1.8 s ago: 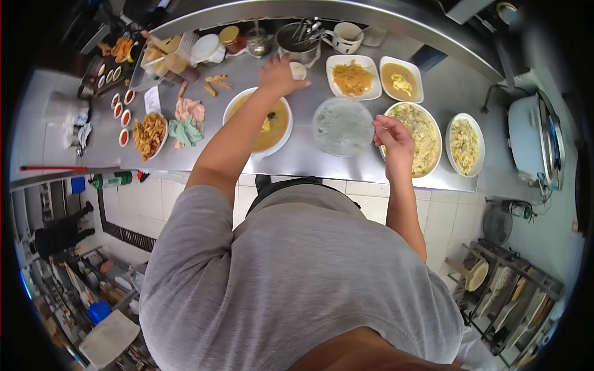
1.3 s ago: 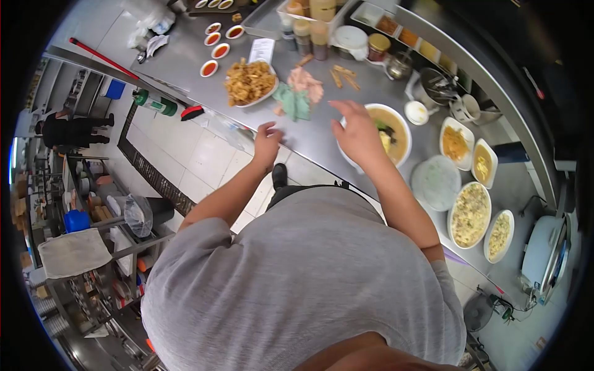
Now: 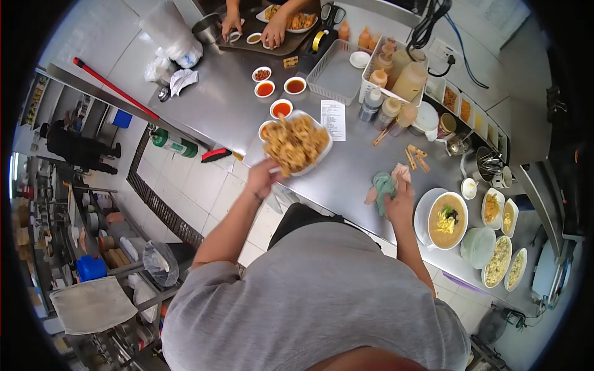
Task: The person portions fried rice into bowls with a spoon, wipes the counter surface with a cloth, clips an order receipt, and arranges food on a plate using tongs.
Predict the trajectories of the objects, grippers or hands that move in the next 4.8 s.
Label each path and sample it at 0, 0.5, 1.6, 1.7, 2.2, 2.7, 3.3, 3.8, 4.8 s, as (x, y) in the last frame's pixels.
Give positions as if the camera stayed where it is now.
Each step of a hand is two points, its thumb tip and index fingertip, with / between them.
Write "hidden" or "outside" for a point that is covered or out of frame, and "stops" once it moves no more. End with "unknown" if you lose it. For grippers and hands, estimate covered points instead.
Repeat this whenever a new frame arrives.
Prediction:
white plate of fried food: (296, 144) (221, 86) (254, 34) stops
green and pink cloths: (387, 185) (378, 176) (402, 174) (402, 174) (402, 174) (402, 174) (402, 174) (380, 164) (395, 180)
round white bowl of fried rice: (497, 262) (497, 262) (497, 262) (497, 262) (484, 265) (475, 272) (352, 202) (339, 189) (271, 154)
left hand: (276, 162)/(280, 158) (216, 101)/(217, 102) (366, 152)/(372, 141) (396, 170)/(408, 156) (442, 226)/(452, 217) (506, 266)/(515, 236) (312, 181)/(326, 183) (324, 151)/(331, 164) (227, 147)/(245, 144)
right hand: (386, 195)/(398, 178) (374, 182)/(384, 168) (464, 279)/(467, 280) (472, 282)/(470, 282) (471, 288)/(472, 282) (470, 310)/(474, 294) (365, 237)/(363, 224) (374, 167)/(378, 159) (402, 182)/(405, 180)

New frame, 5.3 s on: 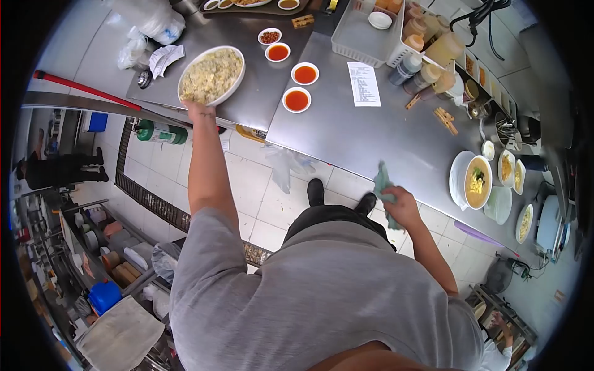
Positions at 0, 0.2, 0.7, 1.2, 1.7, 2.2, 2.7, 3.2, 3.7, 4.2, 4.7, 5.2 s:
green and pink cloths: (386, 193) (398, 210) (449, 263) (506, 233) (503, 246) (486, 254) (409, 211) (477, 180) (463, 132) stops
round white bowl of fried rice: (212, 76) (210, 57) (217, 45) (217, 45) (217, 45) (217, 45) (209, 45) (203, 63) (333, 159) (350, 157) (396, 146) (404, 152)
wide white plate of fried rice: (524, 224) (524, 224) (524, 224) (524, 224) (522, 228) (502, 210) (420, 156) (434, 138) stops
metal tongs: hidden hidden hidden hidden hidden hidden hidden hidden hidden hidden (409, 153) (433, 144)
left hand: (180, 99)/(192, 87) (177, 79)/(194, 64) (348, 50)/(333, 28) (491, 195)/(495, 178) (502, 216)/(504, 205) (323, 100)/(298, 98) (197, 59)/(206, 54) (191, 90)/(192, 83) (297, 195)/(297, 177) (323, 192)/(316, 173) (365, 168)/(358, 143) (376, 166)/(370, 144)
right hand: (386, 205)/(386, 193) (399, 218)/(397, 209) (462, 261)/(460, 258) (519, 235)/(516, 233) (516, 243)/(510, 239) (503, 245)/(495, 235) (425, 192)/(420, 192) (495, 174)/(492, 171) (512, 126)/(515, 121) (518, 150)/(519, 147) (421, 184)/(423, 160) (434, 178)/(441, 155)

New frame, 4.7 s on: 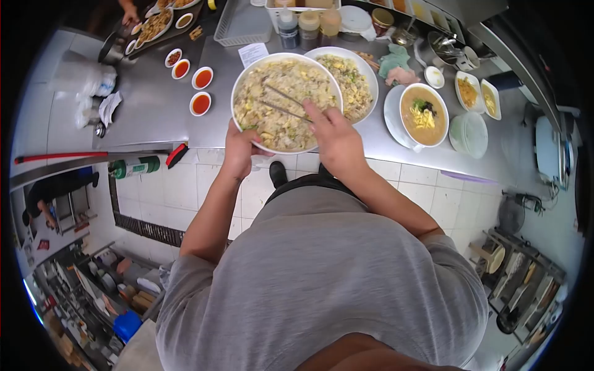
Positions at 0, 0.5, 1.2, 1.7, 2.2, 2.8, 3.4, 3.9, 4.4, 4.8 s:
round white bowl of fried rice: (286, 103) (295, 105) (295, 104) (300, 100) (303, 99) (273, 106) (427, 187) (493, 183) (501, 160) (507, 176)
metal tongs: (288, 103) (333, 85) (341, 77) (344, 71) (436, 41) hidden hidden hidden hidden hidden
left hand: (257, 135)/(252, 115) (264, 130)/(260, 112) (262, 135)/(258, 111) (269, 135)/(266, 109) (270, 137)/(266, 110) (240, 149)/(237, 123) (393, 181)/(409, 163) (482, 176)/(485, 164) (491, 171)/(491, 152) (497, 198)/(491, 183)
right hand: (320, 129)/(307, 104) (351, 120)/(347, 92) (355, 98)/(354, 83) (361, 98)/(363, 79) (429, 41)/(438, 36) (261, 102)/(242, 88) (490, 233)/(513, 225) (520, 222)/(525, 220) (540, 213)/(544, 212) (554, 180)/(552, 180)

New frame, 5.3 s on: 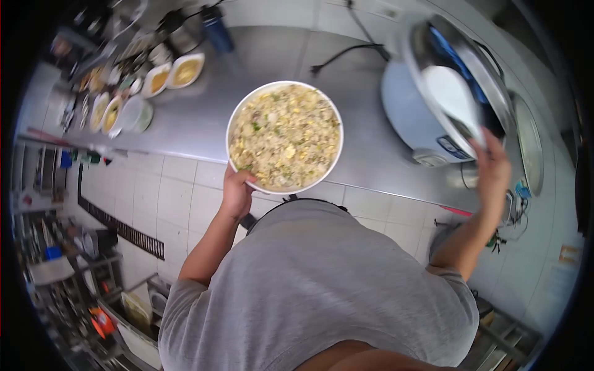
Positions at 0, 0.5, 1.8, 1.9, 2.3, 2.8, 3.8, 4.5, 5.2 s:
round white bowl of fried rice: (285, 137) (278, 134) (137, 95) (138, 91) (146, 77) (144, 73) (153, 72) (145, 66) (143, 67)
white rice paddle: (457, 104) (288, 84) (137, 78) (137, 80) (145, 63) (144, 59) (164, 60) (163, 57) (149, 70)
left hand: (252, 176)/(247, 149) (263, 182)/(242, 161) (131, 116)/(137, 109) (131, 108)/(139, 101) (137, 85)/(143, 83) (142, 74)/(150, 67) (153, 66)/(157, 63) (138, 87)/(142, 88) (134, 91)/(135, 95)
right hand: (475, 143)/(482, 128) (311, 86)/(305, 81) (146, 74)/(148, 75) (147, 76)/(149, 77) (149, 60)/(152, 60) (148, 57)/(151, 58) (157, 68)/(162, 67) (162, 61)/(166, 58) (139, 79)/(146, 75)

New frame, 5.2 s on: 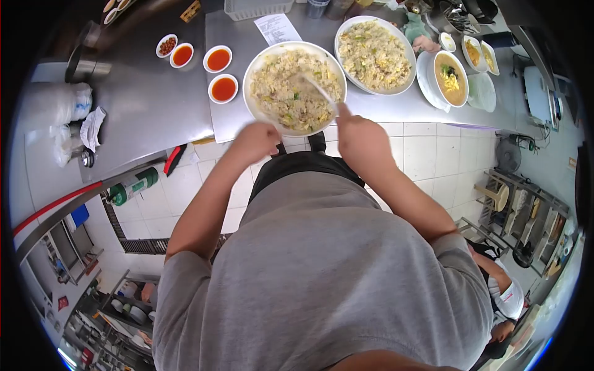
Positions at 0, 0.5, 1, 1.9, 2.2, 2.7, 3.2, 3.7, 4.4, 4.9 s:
green and pink cloths: (420, 34) (420, 34) (420, 34) (420, 34) (420, 34) (420, 34) (415, 33) (475, 30) (299, 77) (321, 83)
round white bowl of fried rice: (294, 88) (295, 89) (299, 88) (299, 88) (299, 88) (299, 88) (299, 88) (298, 96) (289, 129) (293, 132)
white rice paddle: (319, 91) (319, 60) (388, 35) (399, 55) (397, 67) (462, 17) (428, 30) stops
left hand: (281, 137)/(278, 141) (259, 58)/(258, 53) (339, 28)/(342, 25) (343, 55)/(349, 44) (359, 96)/(363, 87) (353, 127)/(358, 116) (346, 144)/(343, 132) (292, 140)/(285, 129) (243, 132)/(243, 103) (250, 124)/(255, 109)
right hand: (347, 125)/(347, 110) (351, 87)/(352, 87) (414, 59)/(412, 61) (432, 73)/(428, 72) (432, 81)/(428, 82) (478, 28)/(478, 26) (419, 38)/(413, 21) (491, 42)/(486, 20) (295, 81)/(290, 67) (318, 84)/(317, 73)

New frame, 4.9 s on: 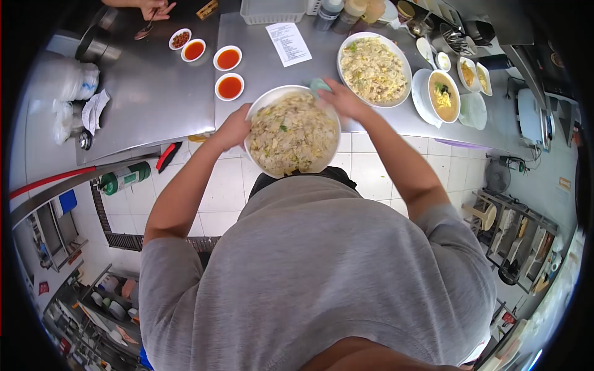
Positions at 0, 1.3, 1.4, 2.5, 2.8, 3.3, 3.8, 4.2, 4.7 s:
green and pink cloths: (322, 91) (386, 165) (383, 162) (403, 73) (387, 76) (364, 80) (360, 74) stops
round white bowl of fried rice: (292, 132) (167, 126) (148, 115) outside hidden hidden hidden hidden hidden
wide white plate of fried rice: (374, 70) (374, 70) (374, 70) (375, 109) (367, 67) (139, 28) (146, 2) stops
wooden clothespin: (206, 8) (206, 8) (206, 8) (206, 8) (206, 8) (206, 8) (206, 8) (205, 9) outside
left hand: (252, 122)/(257, 109) (169, 162)/(172, 144) (151, 144)/(151, 130) (322, 120)/(324, 106) (322, 99)/(320, 81) (127, 53)/(131, 47) outside (212, 4)/(211, 2) outside
right hand: (319, 91)/(319, 81) (401, 161)/(388, 142) (395, 156)/(385, 140) (409, 82)/(386, 74) (388, 79)/(363, 72) (337, 80)/(354, 66) stops

